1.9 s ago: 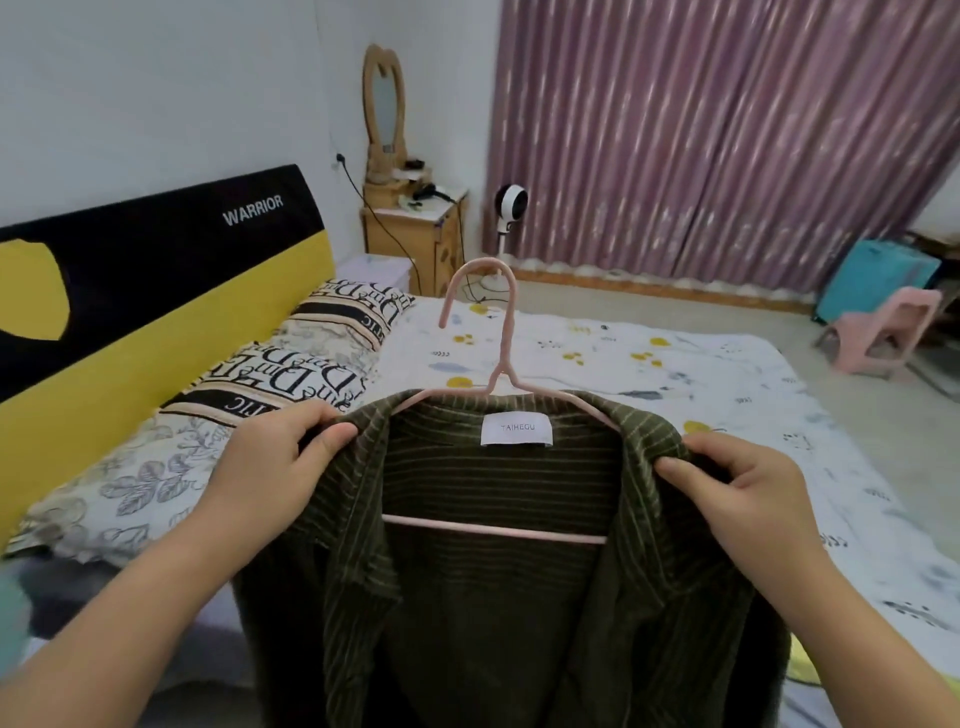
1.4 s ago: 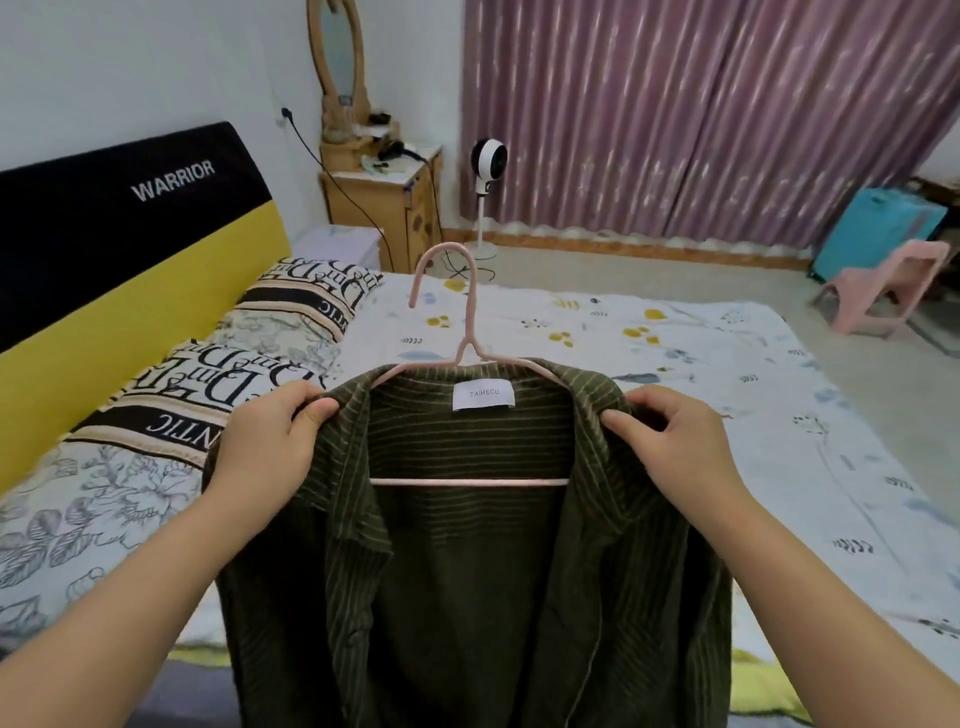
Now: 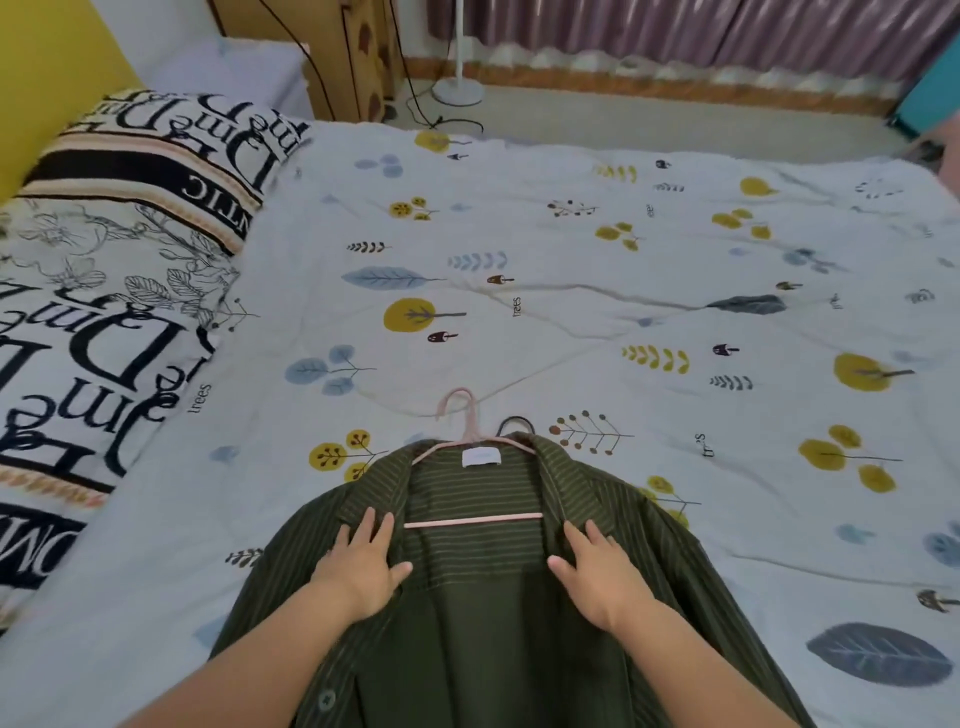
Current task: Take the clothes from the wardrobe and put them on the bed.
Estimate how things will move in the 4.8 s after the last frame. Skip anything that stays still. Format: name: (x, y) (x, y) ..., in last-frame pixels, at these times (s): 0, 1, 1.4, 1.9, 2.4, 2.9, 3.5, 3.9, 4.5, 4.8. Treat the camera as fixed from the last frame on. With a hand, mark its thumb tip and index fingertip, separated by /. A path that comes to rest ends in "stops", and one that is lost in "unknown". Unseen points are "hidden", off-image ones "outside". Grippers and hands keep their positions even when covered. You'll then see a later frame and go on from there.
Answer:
dark green striped shirt on pink hanger: (487, 615) outside stops
right hand: (549, 551)/(568, 512) outside unknown

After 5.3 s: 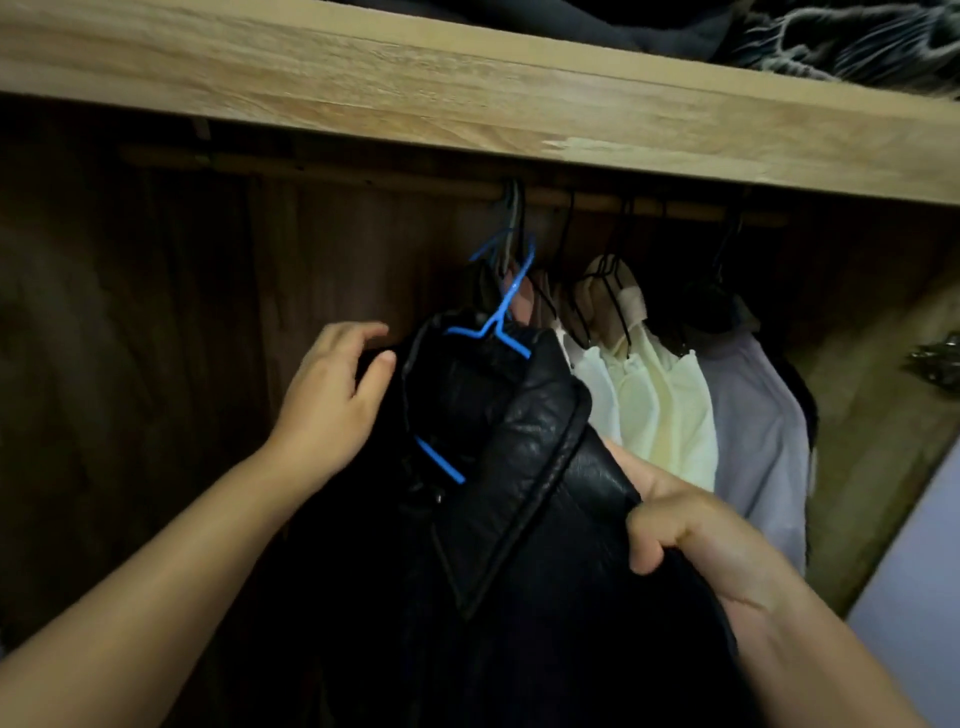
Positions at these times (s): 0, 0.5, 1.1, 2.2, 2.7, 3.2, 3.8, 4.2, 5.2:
black leather jacket on blue hanger: (495, 570) outside outside hidden hidden hidden hidden hidden hidden
left hand: (388, 345)/(387, 319) (544, 570)/(544, 541) unknown
right hand: (641, 577)/(519, 429) outside unknown

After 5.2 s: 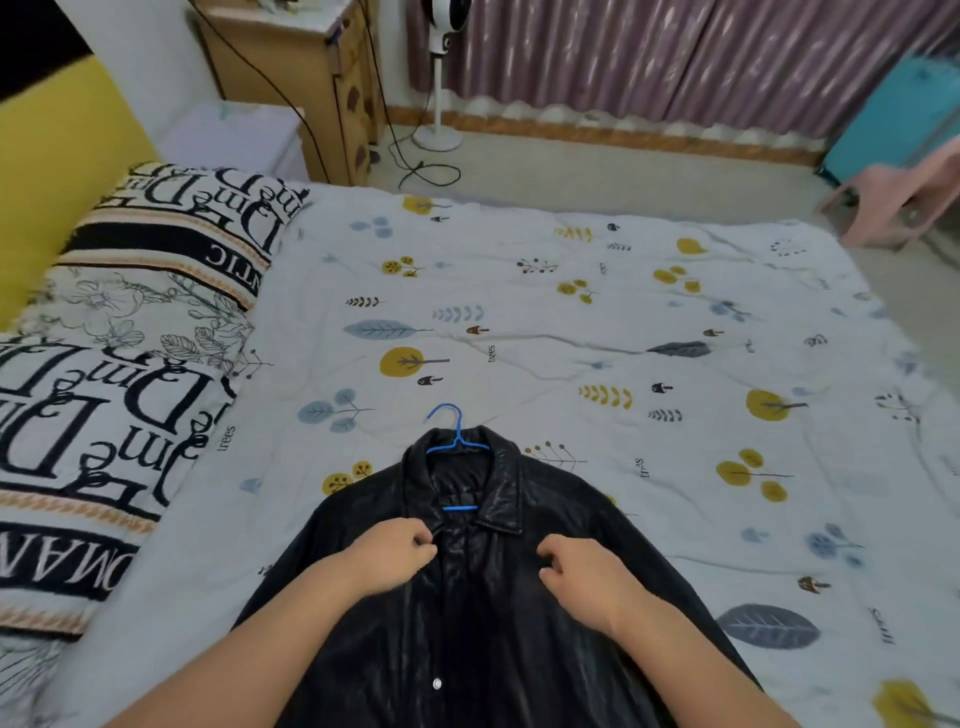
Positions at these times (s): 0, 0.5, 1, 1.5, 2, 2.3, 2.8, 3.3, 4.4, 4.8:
left hand: (432, 541)/(430, 540) outside/(286, 704) unknown
right hand: (539, 560)/(532, 541) outside/(581, 688) outside unknown

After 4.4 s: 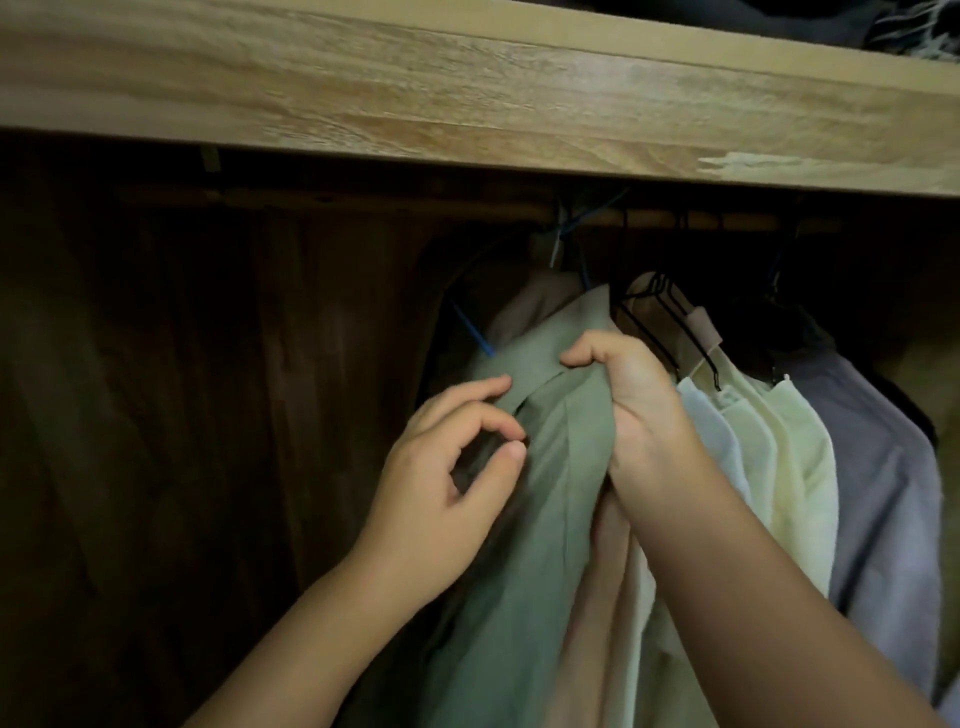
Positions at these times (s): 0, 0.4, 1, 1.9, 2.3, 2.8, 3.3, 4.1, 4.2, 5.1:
sage green shirt on blue hanger: (518, 540) (599, 590) outside hidden hidden hidden hidden hidden hidden hidden
left hand: (522, 446)/(531, 442) (527, 387)/(531, 369) (917, 630)/(855, 637) unknown
right hand: (553, 370)/(533, 307) (795, 646)/(698, 485) unknown

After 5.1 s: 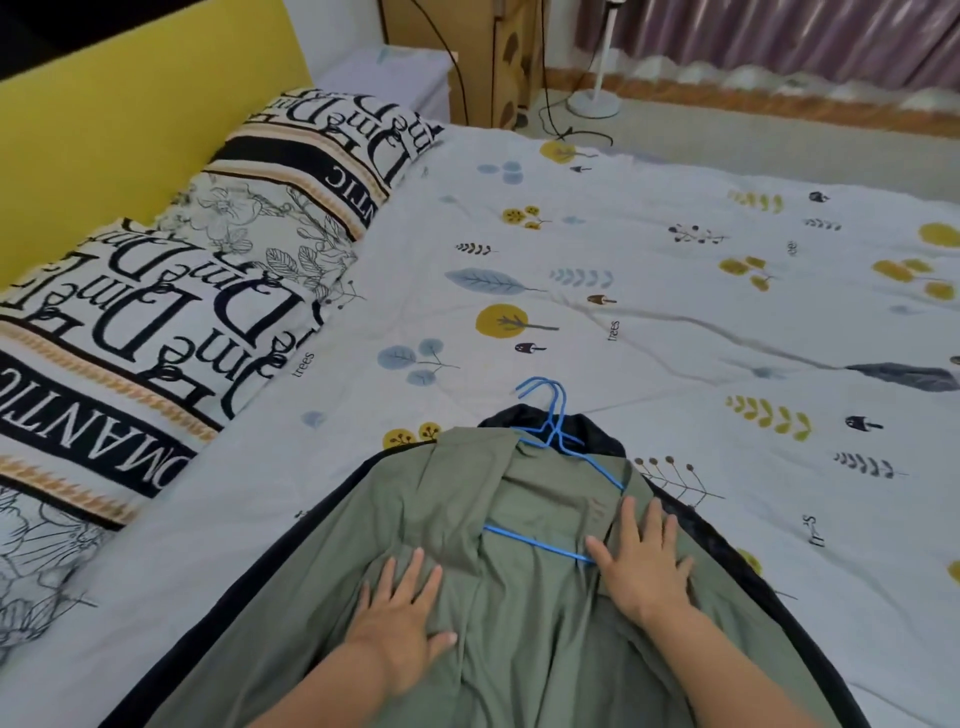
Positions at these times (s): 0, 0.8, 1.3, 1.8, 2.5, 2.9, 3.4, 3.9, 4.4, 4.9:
sage green shirt on blue hanger: (510, 608) outside stops
left hand: (457, 621)/(435, 555) outside unknown
right hand: (592, 530)/(628, 494) outside unknown

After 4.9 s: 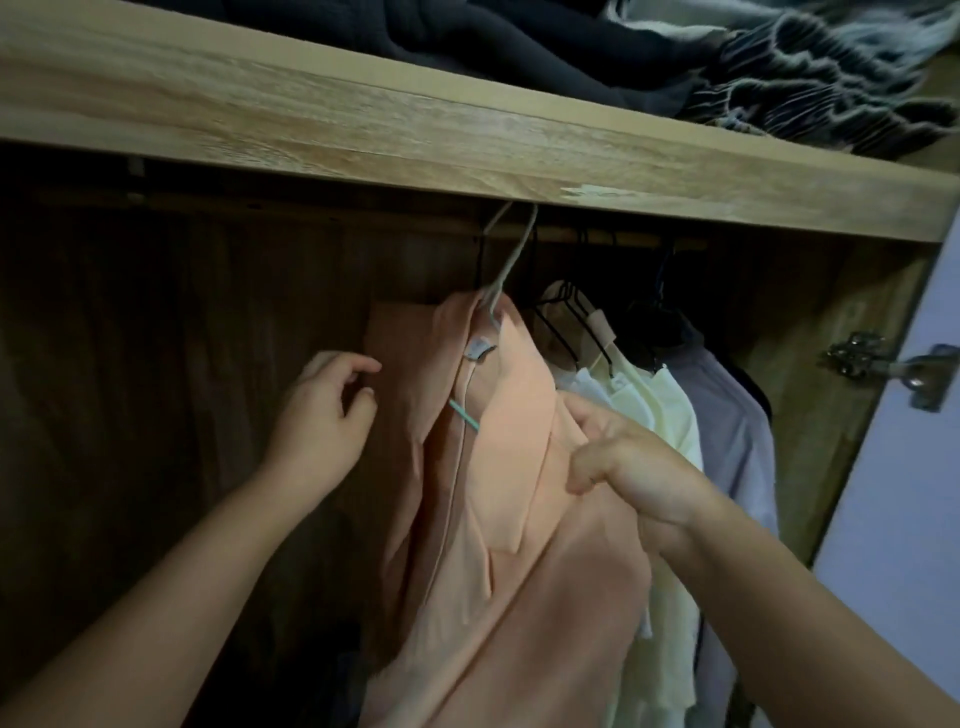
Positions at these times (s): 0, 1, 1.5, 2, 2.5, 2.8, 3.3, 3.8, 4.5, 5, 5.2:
peach blazer on mint hanger: (502, 533) outside hidden hidden hidden hidden hidden hidden hidden hidden hidden
left hand: (363, 380)/(376, 355) outside unknown

